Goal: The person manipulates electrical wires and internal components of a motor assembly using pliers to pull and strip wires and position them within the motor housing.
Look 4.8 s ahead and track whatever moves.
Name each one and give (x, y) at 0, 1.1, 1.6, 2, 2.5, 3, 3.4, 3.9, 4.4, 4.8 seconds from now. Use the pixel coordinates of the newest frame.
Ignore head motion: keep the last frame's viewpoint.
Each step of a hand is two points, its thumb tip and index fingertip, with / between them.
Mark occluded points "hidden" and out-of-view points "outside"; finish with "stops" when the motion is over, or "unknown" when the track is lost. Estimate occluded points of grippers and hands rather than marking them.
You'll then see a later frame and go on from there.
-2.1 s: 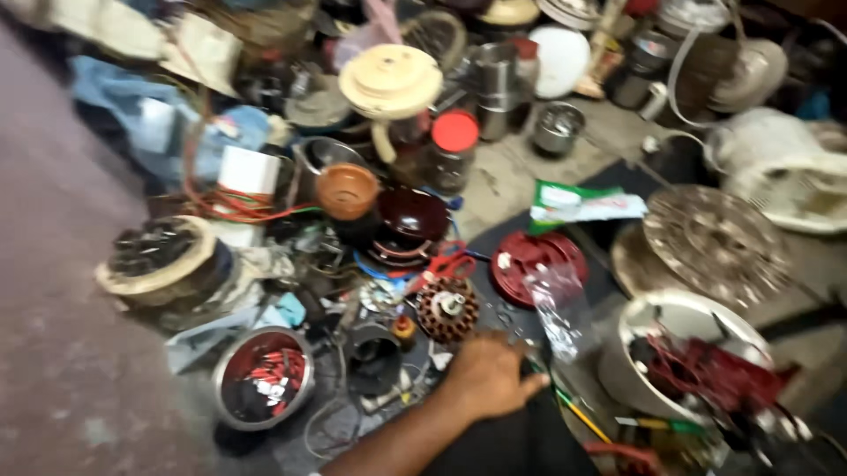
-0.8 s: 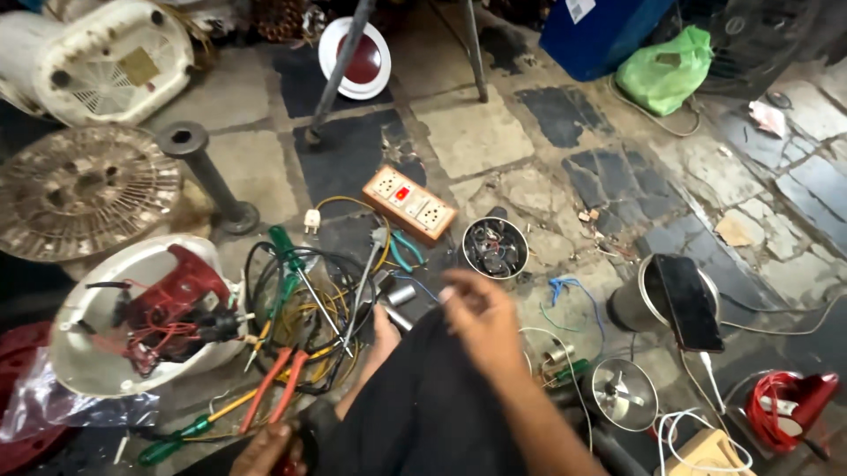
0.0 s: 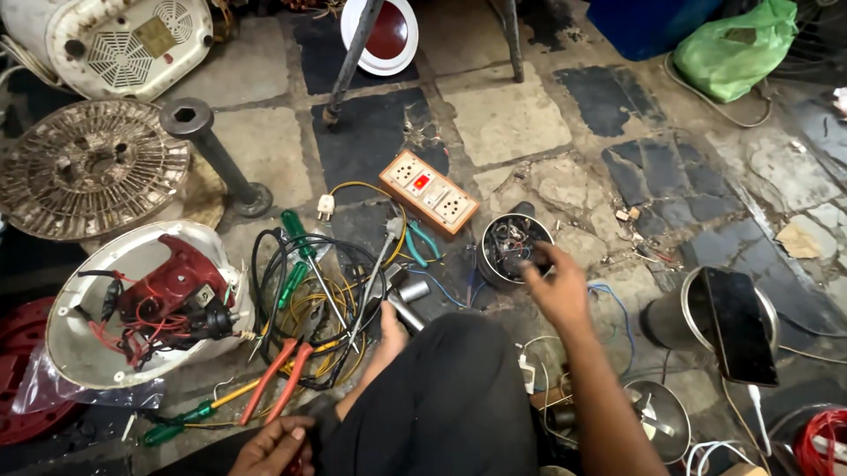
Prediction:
black rotary switch with metal shaft: hidden (326, 368) (310, 390) (307, 445) (305, 447) (314, 446) (340, 433) hidden hidden hidden
left hand: (302, 430)/(310, 425) (302, 403)/(299, 367) (284, 400)/(290, 384) (297, 422)/(311, 421) (289, 418)/(308, 423) (302, 416)/(313, 419) (340, 413)/(343, 416) (469, 373)/(466, 372) (331, 416)/(326, 423) (353, 468)/(342, 445)
right hand: (528, 267)/(537, 247) (341, 387)/(343, 348) (361, 367)/(366, 341) (550, 256)/(553, 243) (530, 247)/(540, 244) (551, 245)/(554, 233) (545, 253)/(564, 224) (584, 323)/(589, 310) (527, 245)/(526, 237) (521, 254)/(537, 247)

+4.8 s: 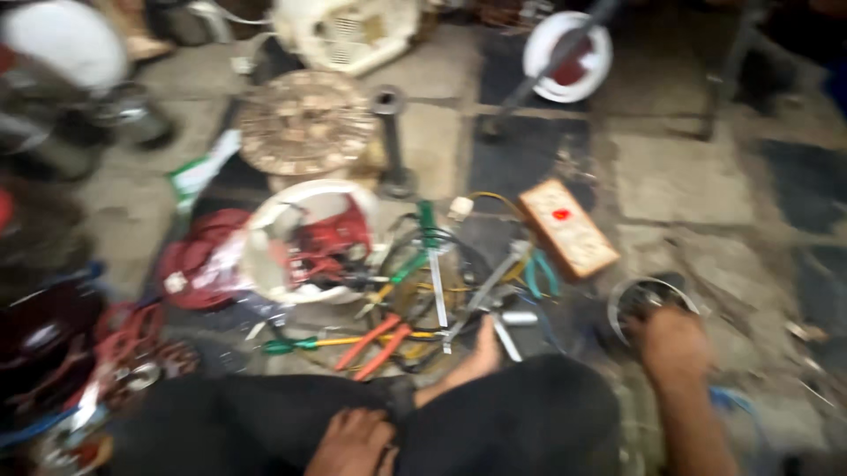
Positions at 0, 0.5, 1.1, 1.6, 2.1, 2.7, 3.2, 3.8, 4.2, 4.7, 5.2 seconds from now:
black rotary switch with red wires: (359, 275) (359, 275) (359, 275) (365, 254) (356, 250) (353, 250) (351, 253) stops
small metal nut: hidden hidden hidden (408, 270) (401, 268) (399, 266) (398, 268) (391, 263) hidden hidden hidden
left hand: (390, 454)/(388, 428) (394, 432)/(389, 397) (363, 327)/(358, 294) (382, 288)/(372, 241) (381, 286)/(369, 238) (380, 286)/(368, 238) (380, 286)/(367, 238) (379, 283)/(366, 236) stops
right hand: (626, 324)/(647, 324) (651, 304)/(673, 309) (427, 198)/(421, 196) (416, 272)/(414, 255) (404, 278)/(402, 259) (401, 273)/(402, 257) (400, 273)/(404, 261) (404, 256)/(402, 250) (392, 261)/(399, 258) (394, 265)/(397, 253) (397, 270)/(395, 258)

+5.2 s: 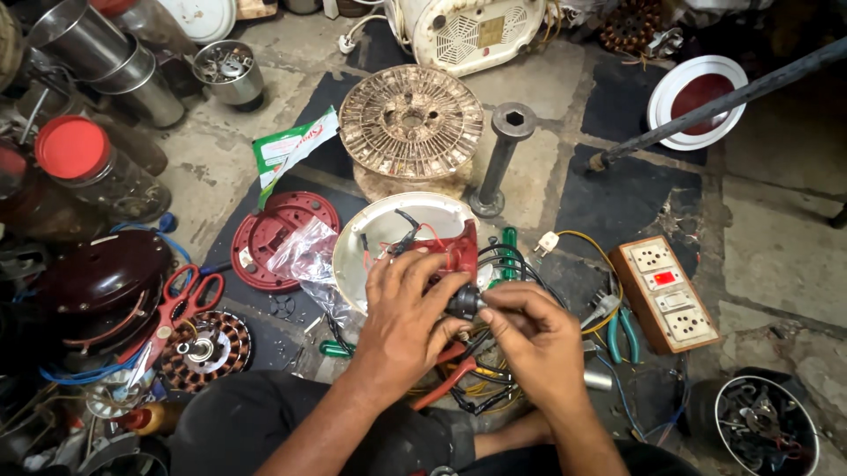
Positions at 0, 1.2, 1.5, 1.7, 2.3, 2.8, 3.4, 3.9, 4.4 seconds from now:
red plastic switch panel: (457, 251) (452, 238) (458, 235) (459, 234) (461, 236) (456, 231) (432, 219) (433, 252) (432, 254)
black rotary switch with red wires: (464, 301) (433, 255) (440, 256) (439, 252) (442, 246) (441, 248) (413, 237) hidden hidden
left hand: (467, 326)/(464, 273) (436, 270)/(423, 245) (434, 253)/(428, 240) (434, 245)/(427, 238) (442, 236)/(432, 232) (445, 240)/(437, 234) (418, 230)/(423, 219) (415, 254)/(426, 237) (424, 276)/(432, 231)
right hand: (488, 314)/(488, 301) (471, 249)/(479, 255) (472, 251)/(481, 257) (471, 250)/(479, 258) (473, 247)/(474, 255) (468, 250)/(470, 254) (436, 272)/(450, 234) (420, 300)/(481, 204) (422, 302)/(472, 205)

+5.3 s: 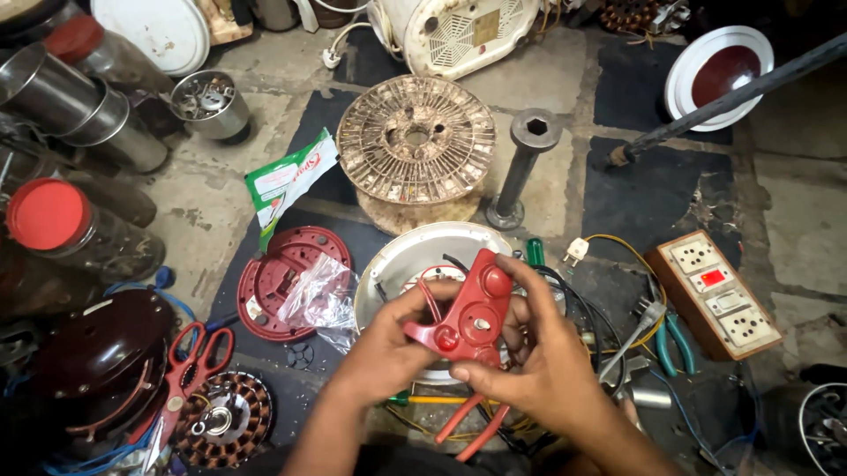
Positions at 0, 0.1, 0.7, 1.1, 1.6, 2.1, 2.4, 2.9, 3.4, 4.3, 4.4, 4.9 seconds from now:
red plastic switch panel: (471, 315) (470, 314) (475, 312) (468, 310) (466, 308) (461, 295) (464, 297) (466, 290) stops
small metal nut: hidden hidden hidden hidden hidden (578, 335) (484, 314) (473, 313) stops
left hand: (457, 345)/(465, 295) (454, 345)/(465, 295) (447, 344)/(465, 294) (463, 350)/(470, 295) (460, 334)/(464, 293) (467, 326)/(461, 289) (474, 330)/(464, 294) (467, 320)/(468, 281) (462, 318)/(467, 283) (452, 318)/(463, 286) stops
right hand: (461, 377)/(502, 260) (461, 376)/(502, 260) (471, 370)/(499, 258) (459, 363)/(499, 263) (453, 363)/(492, 260) (580, 339)/(580, 312) (497, 328)/(503, 314) (480, 329)/(474, 302) (475, 327)/(480, 306) (471, 323)/(482, 310) (470, 325)/(482, 312) (470, 323)/(476, 299)

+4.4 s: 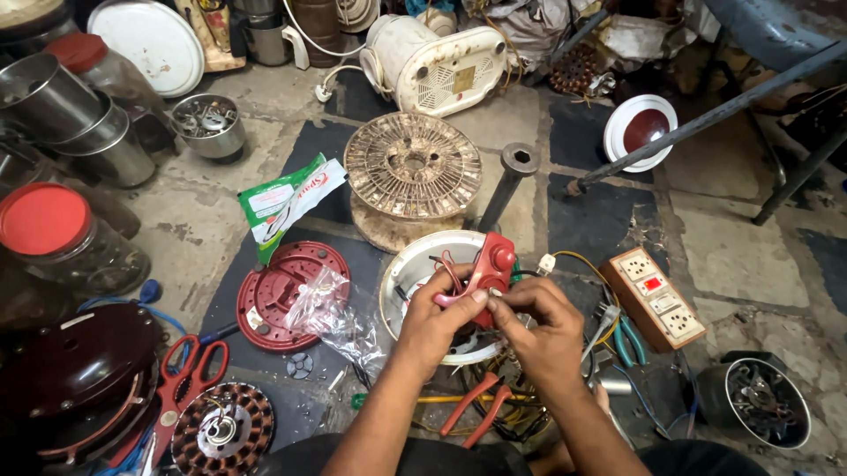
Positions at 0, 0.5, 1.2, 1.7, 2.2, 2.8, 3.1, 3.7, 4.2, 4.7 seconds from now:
red-handled pliers: (482, 397) (482, 397) (482, 397) (482, 397) (478, 384) (624, 440) (596, 319) (566, 318) (570, 317) (576, 337)
left hand: (481, 295)/(485, 272) (479, 293)/(483, 271) (487, 303)/(484, 273) (497, 310)/(475, 261) (497, 312)/(475, 275) (496, 300)/(475, 267) (499, 308)/(478, 276) stops
right hand: (493, 304)/(503, 292) (494, 300)/(500, 279) (495, 302)/(505, 288) (564, 368)/(560, 372) (450, 399)/(492, 390) outside/(607, 442) (651, 380)/(611, 304) (627, 380)/(584, 321) (636, 366)/(595, 305) (635, 394)/(593, 353)

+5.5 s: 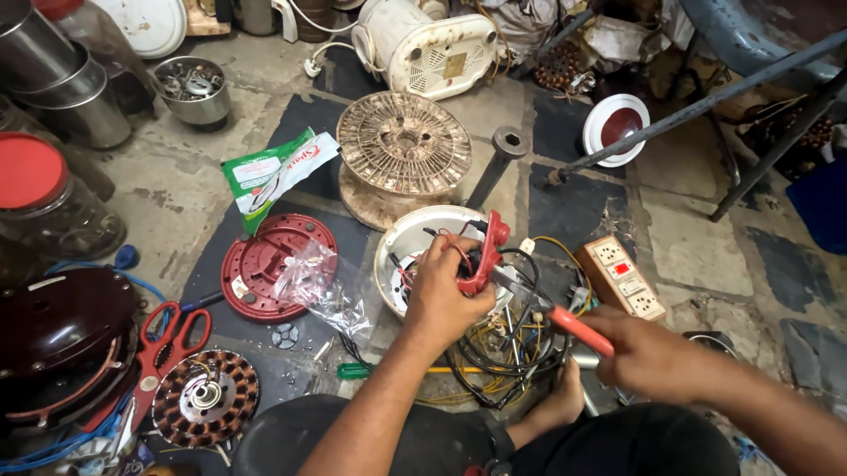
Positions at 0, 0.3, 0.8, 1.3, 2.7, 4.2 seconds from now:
red-handled pliers: (556, 315) (555, 288) (553, 303) (552, 288) (506, 370) (512, 359)
left hand: (489, 285)/(475, 243) (491, 286)/(474, 244) (489, 285)/(475, 243) (491, 285)/(473, 245) (480, 261)/(468, 244) (498, 219)/(473, 250)
right hand: (602, 368)/(566, 324) (614, 342)/(575, 281) (606, 359)/(564, 305) (614, 339)/(575, 281) (516, 404)/(522, 373) (493, 450)/(488, 433)

